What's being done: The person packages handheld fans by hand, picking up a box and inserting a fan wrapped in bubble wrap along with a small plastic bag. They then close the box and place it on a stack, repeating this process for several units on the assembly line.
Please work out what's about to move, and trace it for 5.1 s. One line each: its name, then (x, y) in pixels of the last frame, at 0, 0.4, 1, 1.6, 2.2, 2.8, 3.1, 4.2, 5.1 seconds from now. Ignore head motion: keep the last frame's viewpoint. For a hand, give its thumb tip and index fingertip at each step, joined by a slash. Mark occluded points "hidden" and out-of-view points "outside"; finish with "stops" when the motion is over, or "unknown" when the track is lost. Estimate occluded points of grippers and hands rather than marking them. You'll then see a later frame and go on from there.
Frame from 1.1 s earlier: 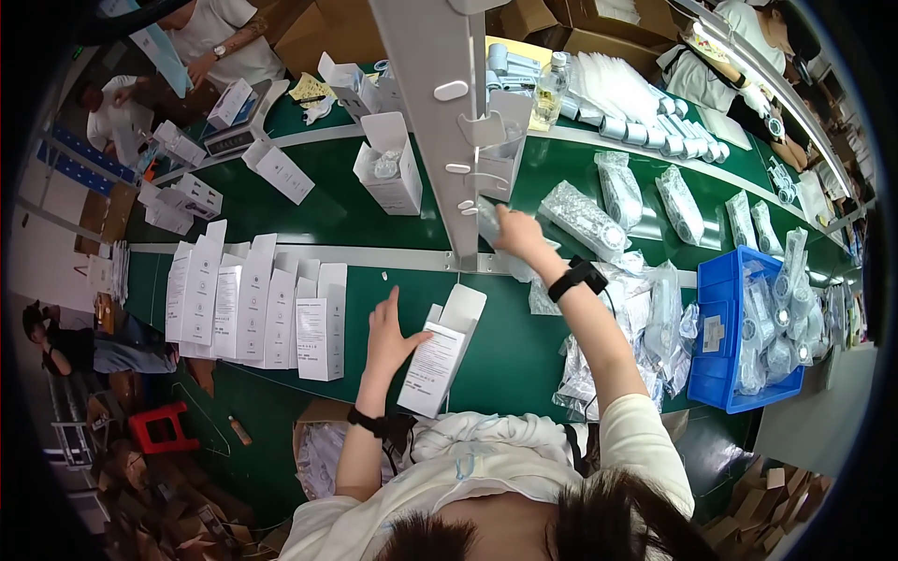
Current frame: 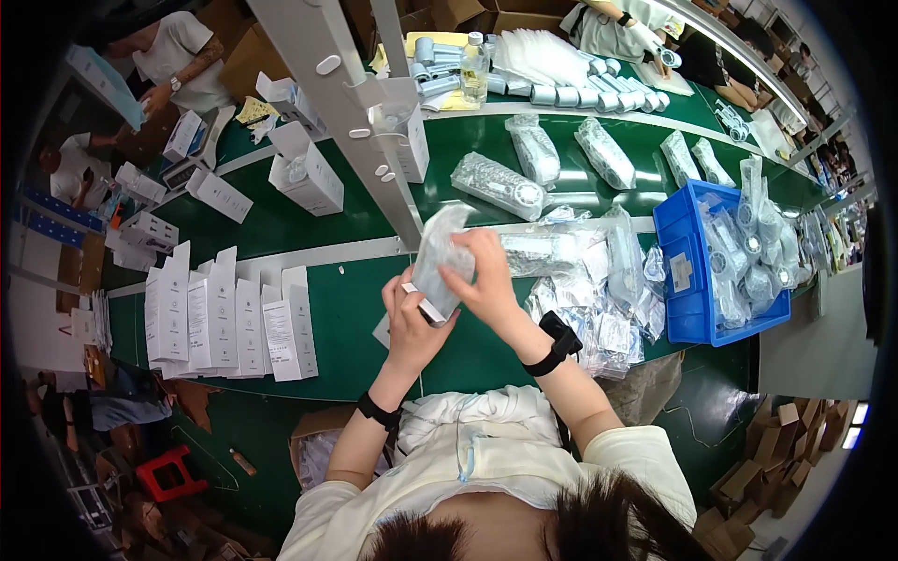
white cardboard box: (418, 309) (420, 284) (463, 271) (470, 248) (489, 271) (439, 282) (442, 289) (424, 147) (424, 147)
white cardboard box: (290, 331) (290, 331) (290, 331) (290, 331) (290, 331) (290, 331) (290, 331) (294, 326) (396, 332)
bubble-wrapped handheld fan: (442, 259) (416, 289) (446, 300) (444, 294) (460, 309) (434, 297) (442, 301) (423, 315) hidden
bubble-wrapped handheld fan: (498, 185) (493, 188) (635, 246) (657, 239) (657, 239) hidden hidden hidden hidden
bubble-wrapped handheld fan: (533, 149) (533, 149) (533, 149) (503, 142) (483, 154) (647, 280) (645, 292) stops
bubble-wrapped handheld fan: (605, 153) (605, 153) (605, 153) (510, 126) (502, 136) (669, 254) (662, 258) stops
small plastic accessory bag: (563, 216) (563, 216) (563, 216) (563, 216) (563, 216) (563, 216) (521, 212) (476, 118) (476, 118)
left hand: (448, 308)/(409, 285) (428, 319)/(383, 297) (448, 330)/(419, 299) (448, 328)/(416, 294) (459, 338)/(443, 304) (438, 326)/(398, 301) (449, 330)/(410, 303) (304, 326)/(272, 303) (397, 329)/(378, 287)
right hand: (455, 264)/(472, 224) (479, 205)/(474, 167) (626, 237)/(643, 209) (469, 157)/(500, 122) (463, 159)/(491, 127) (634, 259)/(652, 220) (534, 217)/(532, 190) (434, 345)/(432, 284) (525, 267)/(510, 225)

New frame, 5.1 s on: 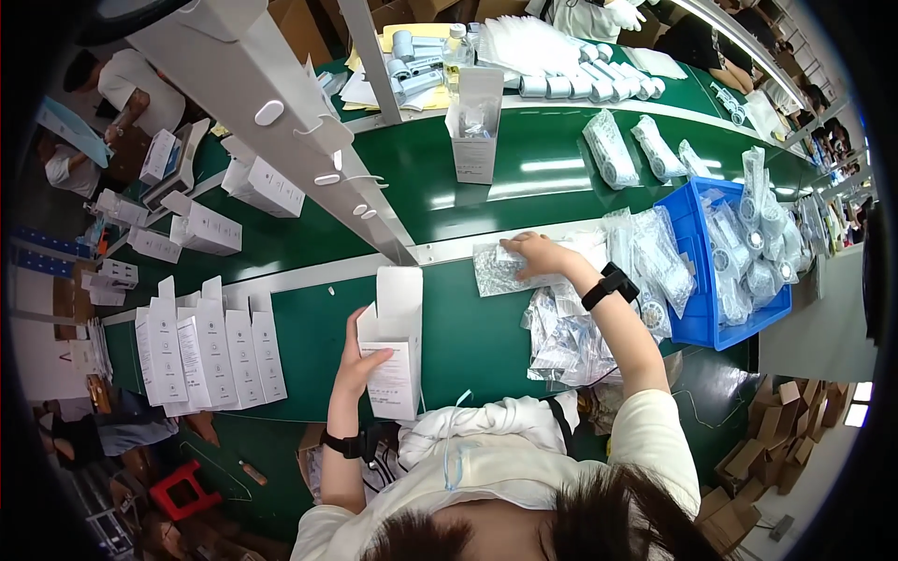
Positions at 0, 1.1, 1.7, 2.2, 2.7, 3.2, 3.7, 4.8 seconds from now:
white cardboard box: (393, 355) (437, 316) (438, 316) (438, 321) (441, 320) (433, 309) (469, 206) (421, 166)
white cardboard box: (267, 351) (267, 351) (267, 351) (267, 351) (267, 351) (267, 351) (264, 340) (445, 285)
bubble-wrapped handheld fan: (530, 264) (443, 325) (442, 329) (437, 340) (438, 345) (433, 323) (472, 206) hidden
bubble-wrapped handheld fan: (610, 149) (610, 149) (610, 149) (610, 149) (610, 149) (610, 149) (610, 149) (541, 244)
small plastic accessory bag: hidden (575, 243) (462, 309) (437, 319) (441, 323) (432, 305) (471, 192) (422, 153)
left hand: (394, 353)/(371, 309) (450, 348)/(417, 318) (426, 313)/(417, 312) (424, 311)/(419, 309) (427, 313)/(419, 312) (367, 317)/(350, 302) (276, 372)/(236, 336) (448, 327)/(421, 285)
right hand: (523, 273)/(505, 230) (574, 237)/(574, 220) (497, 317)/(508, 310) (458, 330)/(462, 325) (459, 344)/(453, 337) (461, 362)/(447, 313) (466, 240)/(499, 161) (555, 215)/(554, 173)

